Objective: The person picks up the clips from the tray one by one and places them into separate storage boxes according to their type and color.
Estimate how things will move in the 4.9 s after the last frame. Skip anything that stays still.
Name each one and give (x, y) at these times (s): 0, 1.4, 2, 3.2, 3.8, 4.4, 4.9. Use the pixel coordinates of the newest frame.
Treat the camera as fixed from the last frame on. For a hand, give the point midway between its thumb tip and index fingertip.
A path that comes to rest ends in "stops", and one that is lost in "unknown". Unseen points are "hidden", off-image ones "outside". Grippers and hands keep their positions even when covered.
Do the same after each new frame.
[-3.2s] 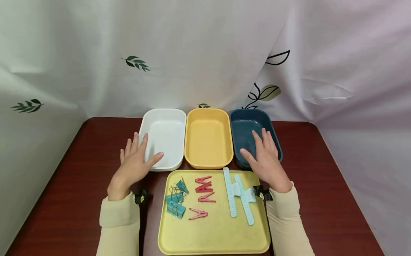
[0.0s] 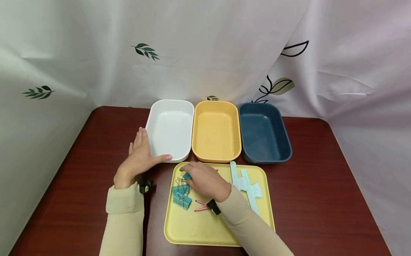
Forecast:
pair of teal binder clips: (187, 177) (190, 172) (190, 169) (186, 153) (183, 148) (178, 145) (174, 144)
right hand: (179, 178) (183, 173) (183, 171) (180, 153) (177, 147) (173, 144) (169, 142)

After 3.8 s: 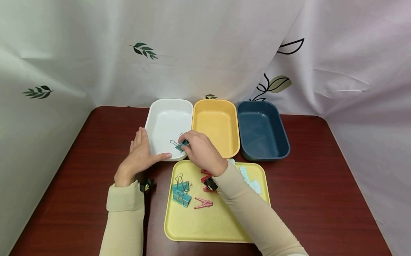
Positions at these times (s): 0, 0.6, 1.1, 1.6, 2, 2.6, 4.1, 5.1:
pair of teal binder clips: (182, 146) (177, 143) (173, 142) (169, 138) (167, 137) (165, 143) (163, 151) (165, 152)
right hand: (176, 145) (172, 142) (168, 140) (164, 135) (163, 133) (162, 141) (162, 147) (162, 141)

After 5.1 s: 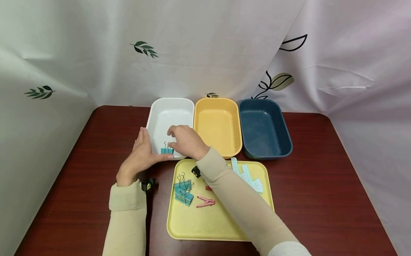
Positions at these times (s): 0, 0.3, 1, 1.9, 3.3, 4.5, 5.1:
right hand: (164, 140) (167, 142) (170, 153) (173, 168) (176, 190) (185, 191) (189, 190)

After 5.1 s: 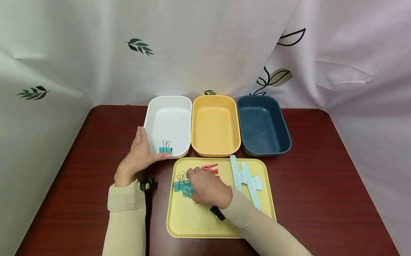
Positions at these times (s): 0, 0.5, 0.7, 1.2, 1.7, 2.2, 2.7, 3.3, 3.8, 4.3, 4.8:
pair of teal binder clips: (188, 192) (189, 190) (190, 188) (191, 183) (191, 178) (189, 173) (187, 166) (183, 156) (181, 144) (178, 136) (175, 129)
right hand: (188, 189) (187, 187) (187, 186) (188, 179) (187, 174) (184, 170) (183, 162) (179, 151) (178, 139) (176, 130) (174, 122)

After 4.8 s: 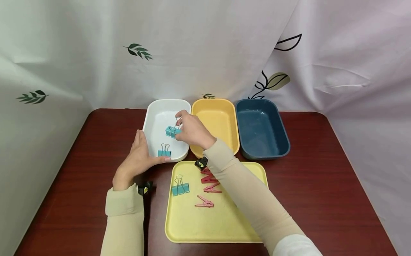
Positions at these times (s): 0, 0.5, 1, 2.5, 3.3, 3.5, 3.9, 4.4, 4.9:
pair of teal binder clips: (173, 132) (168, 130) (167, 134) (166, 140) stops
right hand: (173, 125) (167, 123) (165, 127) (164, 134) (165, 128) (163, 130) (161, 141) (164, 168) (172, 186)

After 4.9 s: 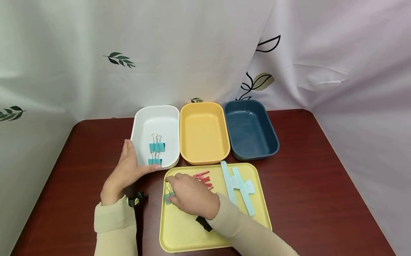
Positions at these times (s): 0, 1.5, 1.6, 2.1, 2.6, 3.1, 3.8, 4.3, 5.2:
pair of teal binder clips: (170, 198) (170, 201) (171, 201) (170, 202) (171, 197) (170, 190) (168, 175) (165, 159) (163, 145)
right hand: (163, 194) (170, 204) (169, 204) (169, 203) (170, 199) (169, 189) (165, 174) (162, 159) (160, 144)

